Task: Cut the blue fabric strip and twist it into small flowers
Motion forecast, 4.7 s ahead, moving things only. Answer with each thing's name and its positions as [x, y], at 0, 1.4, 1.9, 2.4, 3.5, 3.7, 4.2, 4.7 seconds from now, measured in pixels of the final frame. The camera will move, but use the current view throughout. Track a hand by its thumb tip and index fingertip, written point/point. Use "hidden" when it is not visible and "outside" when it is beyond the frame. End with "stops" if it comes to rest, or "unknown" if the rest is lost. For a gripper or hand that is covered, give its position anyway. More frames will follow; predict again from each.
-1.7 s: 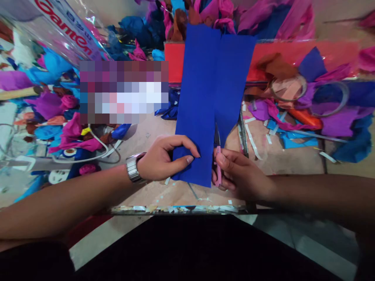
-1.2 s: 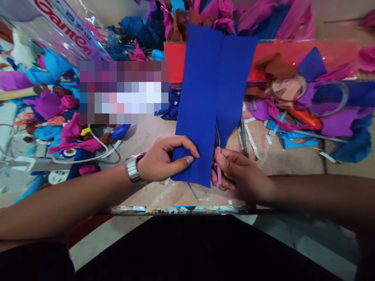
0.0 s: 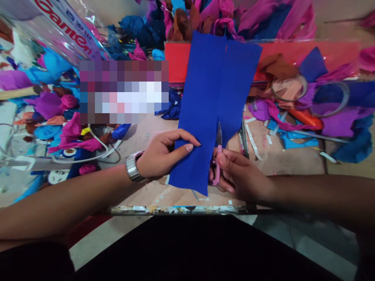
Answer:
pink-handled thread snips: [218, 154] [218, 158] [220, 155] [220, 154] [219, 154] [219, 155] [218, 154] [214, 161]
right hand: [217, 154]/[213, 169] [215, 155]/[215, 171] [217, 152]/[215, 169] [218, 152]/[215, 168] [217, 151]/[210, 161] [216, 151]/[212, 163] [219, 150]/[208, 161] [214, 160]/[203, 169]

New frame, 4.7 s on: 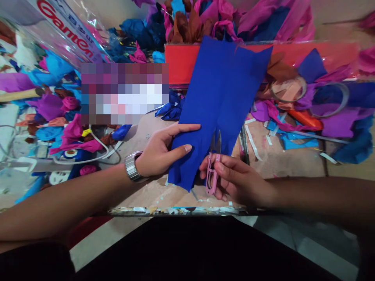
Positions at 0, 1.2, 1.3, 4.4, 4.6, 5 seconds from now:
blue fabric sheet: [215, 108] [205, 115] [205, 114] [195, 132] [200, 133] [200, 139]
pink-handled thread snips: [214, 162] [219, 158] [221, 159] hidden [260, 119] [248, 141]
left hand: [195, 150]/[199, 128] [195, 151]/[195, 133] [198, 152]/[194, 138] [189, 143]/[196, 128] [190, 140]/[198, 133] [193, 151]/[201, 142]
right hand: [214, 161]/[203, 170] [216, 154]/[207, 161] [217, 157]/[208, 164] unknown

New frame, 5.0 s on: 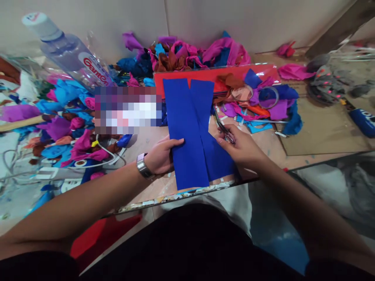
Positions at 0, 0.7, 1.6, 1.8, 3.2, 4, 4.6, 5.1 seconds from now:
blue fabric sheet: [190, 133] [190, 133] [190, 140] [188, 142] [189, 146] stops
pink-handled thread snips: [224, 130] [240, 135] [207, 168] stops
left hand: [187, 141]/[192, 136] [188, 144]/[183, 129] [182, 147]/[179, 134] [182, 148]/[179, 141] [184, 154]/[186, 149] stops
right hand: [217, 140]/[218, 128] [228, 141]/[230, 130] [206, 171]/[197, 165] [207, 171]/[199, 171] [205, 169]/[199, 168] [204, 168]/[200, 172] [202, 167]/[197, 169] [203, 165]/[198, 167]

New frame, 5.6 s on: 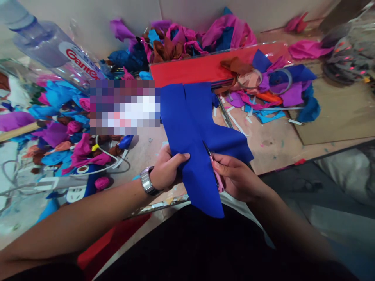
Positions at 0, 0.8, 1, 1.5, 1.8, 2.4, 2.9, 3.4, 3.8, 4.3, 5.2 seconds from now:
pink-handled thread snips: [214, 166] [212, 164] [212, 163] [212, 162] [212, 160] [211, 160] [210, 157] [211, 159] [211, 156] [211, 156] [210, 154]
left hand: [192, 154]/[191, 147] [190, 158]/[190, 150] [191, 158]/[190, 150] [190, 158]/[191, 150] [191, 160]/[192, 151] [192, 160]/[194, 150] [194, 162]/[194, 152] [179, 133]/[190, 133] [188, 143]/[184, 134] [188, 145]/[184, 136] [188, 147]/[185, 134]
right hand: [211, 162]/[203, 164] [210, 159]/[204, 163] [209, 158]/[204, 162] [209, 157]/[206, 160] [208, 155]/[209, 163] [207, 154]/[209, 162] [206, 152]/[213, 164] [206, 153]/[207, 162] [208, 151]/[210, 163] [206, 151]/[208, 159] [207, 151]/[203, 148]

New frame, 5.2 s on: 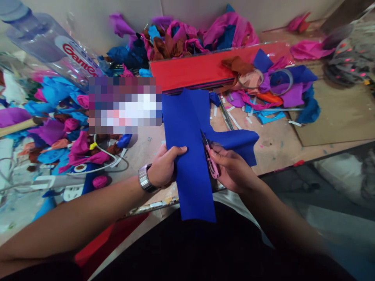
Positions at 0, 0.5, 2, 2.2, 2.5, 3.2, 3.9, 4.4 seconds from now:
left hand: [187, 147]/[184, 134] [183, 135]/[192, 137] [180, 138]/[182, 138] stops

